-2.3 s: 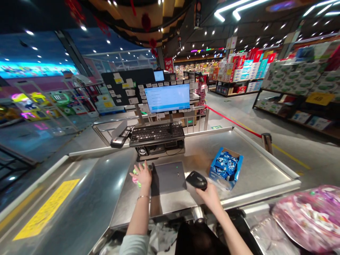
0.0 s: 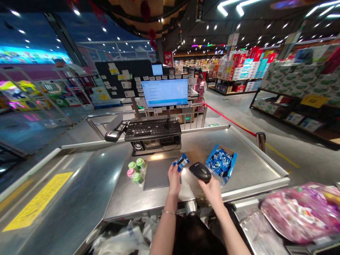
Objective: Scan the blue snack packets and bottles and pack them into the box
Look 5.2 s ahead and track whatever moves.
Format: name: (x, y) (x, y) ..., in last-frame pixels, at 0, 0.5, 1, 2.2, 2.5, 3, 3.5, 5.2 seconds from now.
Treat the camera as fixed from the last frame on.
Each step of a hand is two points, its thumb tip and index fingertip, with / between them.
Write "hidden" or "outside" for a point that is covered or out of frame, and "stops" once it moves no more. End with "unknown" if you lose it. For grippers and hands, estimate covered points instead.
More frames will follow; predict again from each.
black handheld barcode scanner: (200, 172) (199, 172) (197, 173) (248, 167) (231, 166) (209, 170) (206, 171) (236, 169)
blue snack packet: (181, 162) (151, 176) (146, 171) stops
blue snack packet: hidden hidden hidden (228, 154) (214, 151) (197, 157) (189, 160) (148, 178)
left hand: (177, 164)/(177, 161) (153, 179)/(151, 178) (162, 175)/(153, 172) (226, 160)/(221, 152) (199, 148)/(207, 149) (185, 153)/(192, 153) (180, 156)/(187, 155) (221, 165)/(223, 160)

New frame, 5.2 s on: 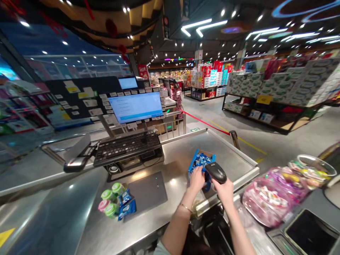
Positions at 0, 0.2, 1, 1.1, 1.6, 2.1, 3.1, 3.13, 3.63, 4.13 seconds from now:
black handheld barcode scanner: (215, 173) (220, 171) (207, 173) (200, 176) (188, 183) (187, 184) (193, 179) (195, 178) (214, 173) (211, 173)
blue snack packet: hidden hidden (187, 163) (180, 166) (171, 171) (162, 177) (134, 201) stops
left hand: (203, 172)/(204, 166) (208, 169)/(205, 160) (185, 165)/(184, 161) (178, 167)/(178, 164) (168, 172)/(168, 168) (160, 180)/(160, 176) (186, 180)/(187, 175) (190, 180)/(191, 173) (204, 176)/(206, 174) (192, 166)/(190, 164)
right hand: (212, 175)/(213, 177) (216, 174)/(217, 176) (204, 176)/(205, 177) (199, 180)/(199, 179) (190, 190)/(190, 187) (187, 190)/(188, 188) (193, 184)/(194, 183) (193, 184)/(195, 182) (210, 175)/(212, 179) (208, 177)/(210, 178)

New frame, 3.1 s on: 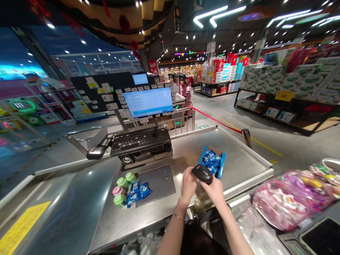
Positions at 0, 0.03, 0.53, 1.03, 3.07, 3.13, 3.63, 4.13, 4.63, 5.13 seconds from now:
black handheld barcode scanner: (202, 174) (204, 174) (224, 170) (221, 170) (193, 185) (193, 186) (208, 175) (230, 171) (231, 171) (219, 174)
blue snack packet: hidden hidden hidden (202, 165) (151, 200) (150, 202) (147, 200) stops
blue snack packet: hidden hidden hidden hidden hidden hidden hidden hidden (213, 165) (200, 168)
left hand: (194, 175)/(196, 170) (198, 175)/(200, 169) (213, 172)/(214, 171) (201, 162)/(199, 160) (152, 195)/(143, 194) (148, 197)/(137, 198) (191, 174)/(187, 166) (219, 168)/(216, 165) (217, 169)/(215, 162) (200, 170)/(192, 157)
right hand: (202, 179)/(202, 178) (202, 179)/(203, 177) (220, 172)/(222, 176) (218, 173)/(219, 175) (195, 192)/(195, 191) (195, 192)/(194, 191) (207, 181)/(207, 180) (227, 174)/(227, 180) (229, 174)/(228, 179) (217, 178)/(218, 180)

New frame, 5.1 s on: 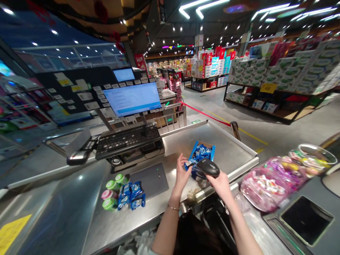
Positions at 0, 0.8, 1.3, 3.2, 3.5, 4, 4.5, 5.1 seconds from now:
black handheld barcode scanner: (208, 169) (191, 178) (183, 182) hidden (195, 179) (189, 181) (186, 181) (196, 172)
blue snack packet: (190, 165) (176, 172) (134, 188) (128, 192) stops
blue snack packet: hidden hidden hidden (190, 166) (178, 176) (171, 180) (146, 186) (140, 187)
left hand: (190, 166)/(182, 154) (178, 176)/(169, 166) (137, 187)/(128, 183) (186, 173)/(189, 166) (174, 186)/(178, 179) (168, 190)/(173, 183) (146, 191)/(147, 188) (168, 178)/(168, 173)
right hand: (206, 173)/(207, 175) (192, 185)/(192, 182) (185, 189)/(185, 188) unknown

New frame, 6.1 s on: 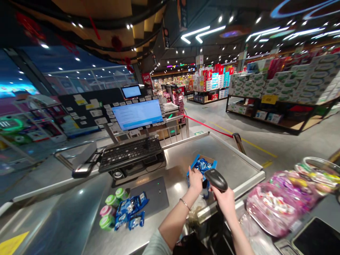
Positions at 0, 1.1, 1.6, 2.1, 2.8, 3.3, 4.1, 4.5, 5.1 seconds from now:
black handheld barcode scanner: (216, 181) (191, 192) (191, 193) (187, 197) (202, 186) (231, 179) (227, 181) (222, 182) (198, 193)
blue snack packet: hidden (177, 180) (171, 184) (128, 211) (135, 207) (135, 207) hidden hidden hidden
blue snack packet: hidden hidden hidden hidden hidden hidden hidden (196, 175) (180, 183)
left hand: (200, 175)/(204, 172) (179, 185)/(173, 177) (173, 187)/(166, 181) (130, 215)/(129, 209) (177, 190)/(177, 183) (204, 184)/(202, 173) (198, 181)/(198, 170) (193, 180)/(193, 171) (180, 187)/(174, 179)
right hand: (211, 183)/(212, 190) (193, 199)/(192, 195) (191, 201)/(192, 196) (186, 205)/(188, 200) (199, 192)/(201, 192) (224, 180)/(223, 188) (220, 183)/(219, 191) (216, 185)/(217, 193) (199, 200)/(199, 197)

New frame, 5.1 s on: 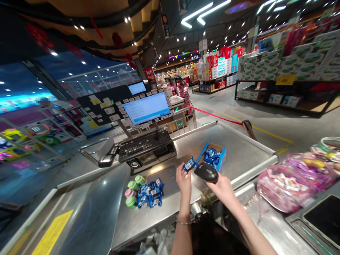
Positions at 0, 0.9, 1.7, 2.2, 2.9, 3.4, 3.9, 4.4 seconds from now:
black handheld barcode scanner: (207, 174) (202, 177) (194, 177) (218, 164) (226, 161) (233, 164) (216, 171) (205, 176)
blue snack packet: (190, 165) (183, 168) (138, 192) (141, 189) hidden hidden hidden hidden
blue snack packet: hidden hidden hidden hidden hidden hidden (195, 160) (189, 165)
left hand: (190, 170)/(184, 163) (185, 173)/(180, 166) (141, 190)/(137, 191) (200, 168)/(202, 163) (212, 153)/(214, 151) (214, 155)/(213, 150) (190, 159)/(196, 159) (185, 165)/(190, 164)
right hand: (208, 179)/(208, 177) (202, 182)/(203, 179) (194, 184)/(194, 181) (214, 168)/(216, 168) (223, 164)/(224, 169) (229, 166)/(229, 170) (216, 177)/(215, 174) (206, 182)/(206, 179)

